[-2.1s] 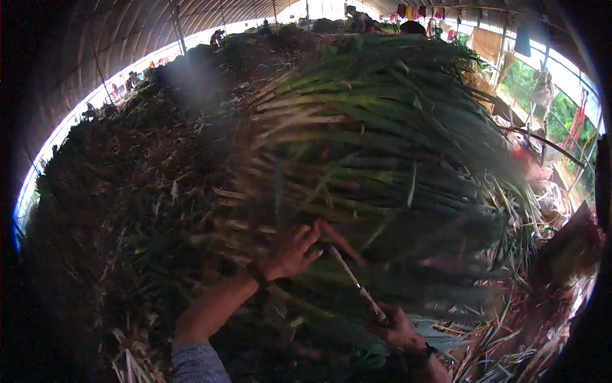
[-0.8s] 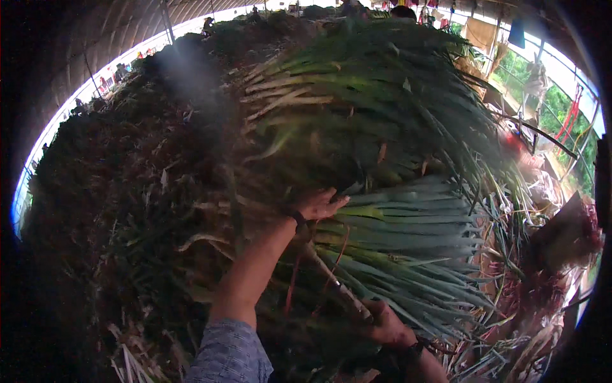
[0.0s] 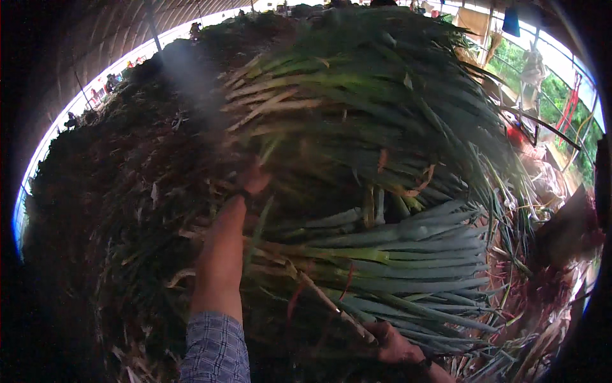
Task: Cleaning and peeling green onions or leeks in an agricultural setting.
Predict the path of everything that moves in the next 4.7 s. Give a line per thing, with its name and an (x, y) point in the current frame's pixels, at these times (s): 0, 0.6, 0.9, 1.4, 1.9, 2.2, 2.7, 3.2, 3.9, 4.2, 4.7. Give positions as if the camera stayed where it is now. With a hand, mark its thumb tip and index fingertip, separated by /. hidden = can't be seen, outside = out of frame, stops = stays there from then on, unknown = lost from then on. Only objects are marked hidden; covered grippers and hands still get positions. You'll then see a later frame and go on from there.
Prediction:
air gun with long metal nozzle: (342, 314) (347, 318) (380, 300) (320, 337) (341, 369) outside outside (370, 380) (358, 379) (331, 362) (321, 355)
red tie string: (325, 311) (325, 311) (325, 311) (325, 311) (288, 375) (287, 377) (207, 305) (201, 308) hidden hidden hidden
thin pale green onion stalk: (270, 151) (301, 174) (285, 319) (79, 255) hidden hidden hidden hidden hidden hidden hidden
small bunch of green onions: hidden hidden hidden hidden outside outside (299, 361) (270, 354) (233, 331) (262, 344) (260, 325)
left hand: (266, 170)/(256, 158) (280, 198)/(277, 195) (241, 344)/(240, 338) (155, 277)/(157, 268) outside outside/(360, 382) (324, 340)/(314, 323) (282, 333)/(283, 328) (243, 317)/(248, 304) (260, 315)/(270, 303) (263, 311)/(258, 297)
right hand: (356, 352)/(350, 336) (358, 361)/(352, 344) (375, 351)/(375, 340) (332, 375)/(330, 358) outside/(366, 381) outside outside outside outside (353, 380)/(358, 370) (346, 370)/(351, 361)

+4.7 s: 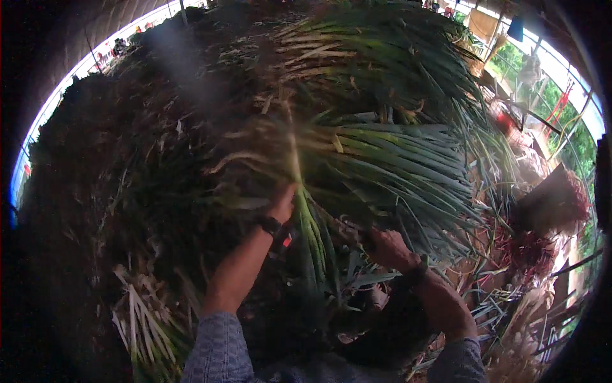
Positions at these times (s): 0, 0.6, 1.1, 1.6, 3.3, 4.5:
air gun with long metal nozzle: (344, 229) (344, 218) (337, 203) (323, 200) (331, 216) (332, 220)
small bunch of green onions: (299, 189) (307, 185) (306, 191) (300, 208) (301, 196) (301, 196)
left hand: (295, 190)/(293, 177) (298, 173)/(298, 174) (299, 187)/(300, 188) (297, 202)/(295, 198) (300, 182)/(298, 186) (298, 168)/(289, 167)
right hand: (367, 244)/(369, 237) (362, 239)/(363, 229) (350, 229)/(355, 220) (337, 223)/(344, 218) (345, 240)/(348, 229) (346, 240)/(349, 231)

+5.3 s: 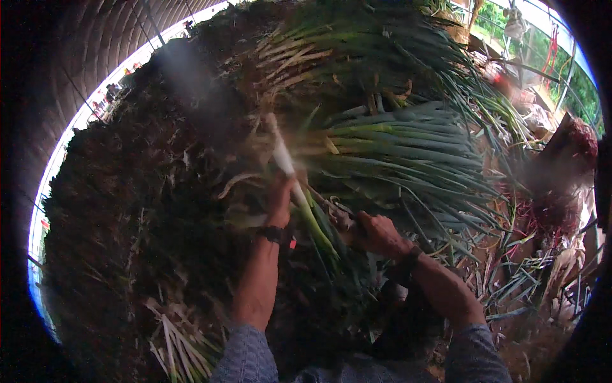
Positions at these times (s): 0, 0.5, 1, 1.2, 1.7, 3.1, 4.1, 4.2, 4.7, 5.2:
air gun with long metal nozzle: (334, 212) (326, 199) (323, 199) (326, 197) (327, 209) (333, 246) (361, 210) (363, 218) (381, 228) (376, 210)
small bunch of green onions: (301, 199) (300, 203) (296, 211) (298, 212) (297, 224) (252, 223) (190, 352) stops
single slender green onion: hidden hidden hidden hidden hidden hidden hidden hidden (314, 202) (305, 214)
left hand: (291, 174)/(292, 172) (277, 174)/(293, 175) (275, 176)/(291, 188) (274, 177)/(291, 191) (285, 195)/(295, 206) (197, 176)/(218, 177) (162, 251)/(162, 257) (203, 230)/(206, 237) (300, 195)/(298, 194) (299, 215)/(292, 201)
right hand: (356, 238)/(359, 220) (344, 223)/(349, 209) (338, 231)/(342, 202) (339, 229)/(344, 203) (344, 243)/(350, 210) (363, 262)/(346, 240) (377, 225)/(375, 222) (382, 232)/(377, 229) (398, 251)/(396, 239) (395, 240)/(397, 228)

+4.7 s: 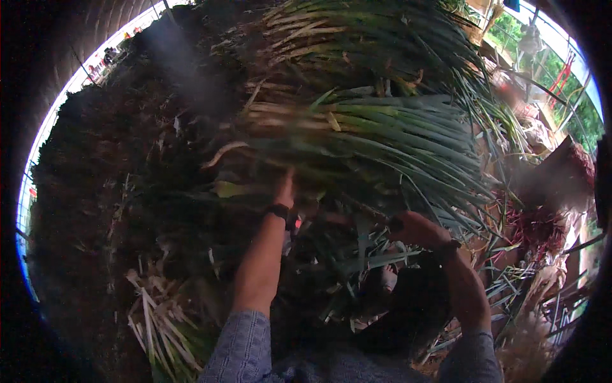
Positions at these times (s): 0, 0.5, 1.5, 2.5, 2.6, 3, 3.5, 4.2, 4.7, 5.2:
air gun with long metal nozzle: (375, 213) (373, 193) (347, 224) (339, 218) (334, 218) (329, 212) (330, 201) (315, 192) (309, 187) (319, 211)
single slender green onion: (306, 178) (296, 190) (292, 209) (281, 188) (276, 194) (289, 191) (295, 188) (286, 195) (286, 196) (310, 237)
left hand: (293, 169)/(290, 168) (290, 191)/(284, 175) (267, 186)/(265, 182) (272, 165)/(270, 165) (270, 164)/(267, 164) (265, 162)/(269, 161) (282, 168)/(281, 164) (282, 169)/(278, 169) (268, 174)/(273, 173) (297, 219)/(306, 223)
right hand: (390, 239)/(389, 226) (390, 227)/(392, 215) (377, 241)/(374, 231) (360, 232)/(361, 220) (359, 233)/(359, 220) (350, 226)/(349, 215) (349, 224)/(353, 214) (329, 215)/(334, 203) (322, 210)/(326, 197) (339, 228)/(343, 217)

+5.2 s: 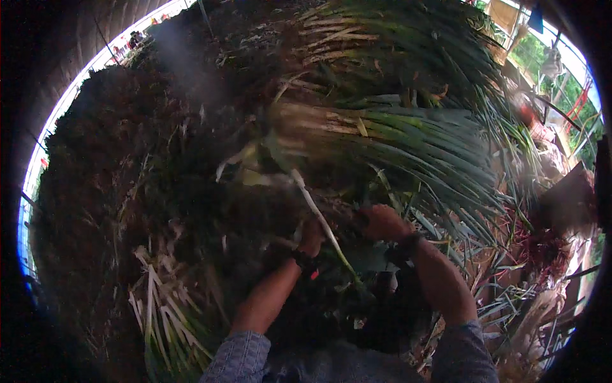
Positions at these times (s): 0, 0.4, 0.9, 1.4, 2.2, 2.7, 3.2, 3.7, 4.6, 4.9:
air gun with long metal nozzle: (339, 208) (340, 210) (338, 211) (330, 219) (370, 231) (368, 239) (367, 246) (366, 254) (358, 210) (346, 206)
single slender green onion: (328, 232) (318, 246) (319, 245) (296, 235) (152, 314) stops
pair of green onions: hidden hidden hidden hidden (313, 244) (313, 244) (317, 233) (297, 222) (313, 186) (310, 185)
left hand: (317, 214)/(325, 218) (311, 222)/(319, 227) (308, 224)/(318, 233) (283, 215)/(291, 214) (174, 208)/(177, 216) (317, 249)/(319, 251) (311, 241)/(312, 242) (288, 226)/(291, 222) (297, 175)/(286, 171) (300, 168)/(293, 167)
right hand: (357, 226)/(362, 216) (364, 230)/(366, 222) (356, 227)/(362, 218) (357, 239)/(355, 227) (390, 248)/(388, 240) (400, 271)/(399, 267) (394, 264)/(395, 261) (384, 259)/(383, 253) (380, 231)/(379, 221) (366, 226)/(370, 217)

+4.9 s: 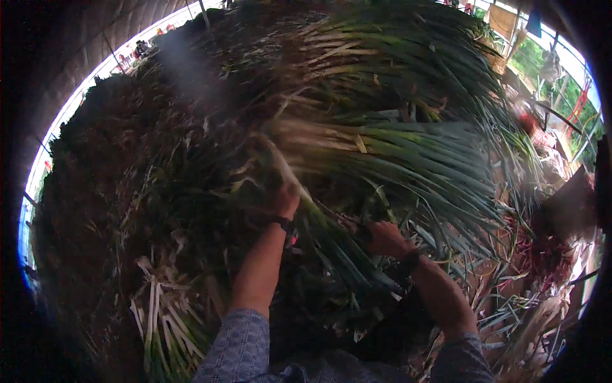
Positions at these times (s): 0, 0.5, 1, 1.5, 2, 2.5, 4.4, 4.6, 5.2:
air gun with long metal nozzle: (344, 221) (328, 210) (343, 202) (340, 190) (335, 207) (337, 195) (370, 214) (373, 209) (382, 220)
pair of green onions: (308, 201) (307, 196) (316, 199) (321, 206) (310, 208) (318, 214) (92, 222) hidden hidden
left hand: (298, 183)/(292, 183) (289, 180)/(294, 181) (303, 171)/(304, 172) (313, 186)/(310, 185) (303, 186)/(298, 187) (316, 192)/(308, 196) (92, 219)/(90, 228) (132, 232)/(127, 238) (310, 165)/(310, 171)
right hand: (364, 241)/(368, 232) (344, 229)/(350, 220) (353, 230)/(361, 211) (348, 222)/(355, 200) (349, 228)/(352, 209) (346, 228)/(355, 204) (384, 236)/(386, 233) (386, 233)/(387, 230) (393, 243)/(397, 234)

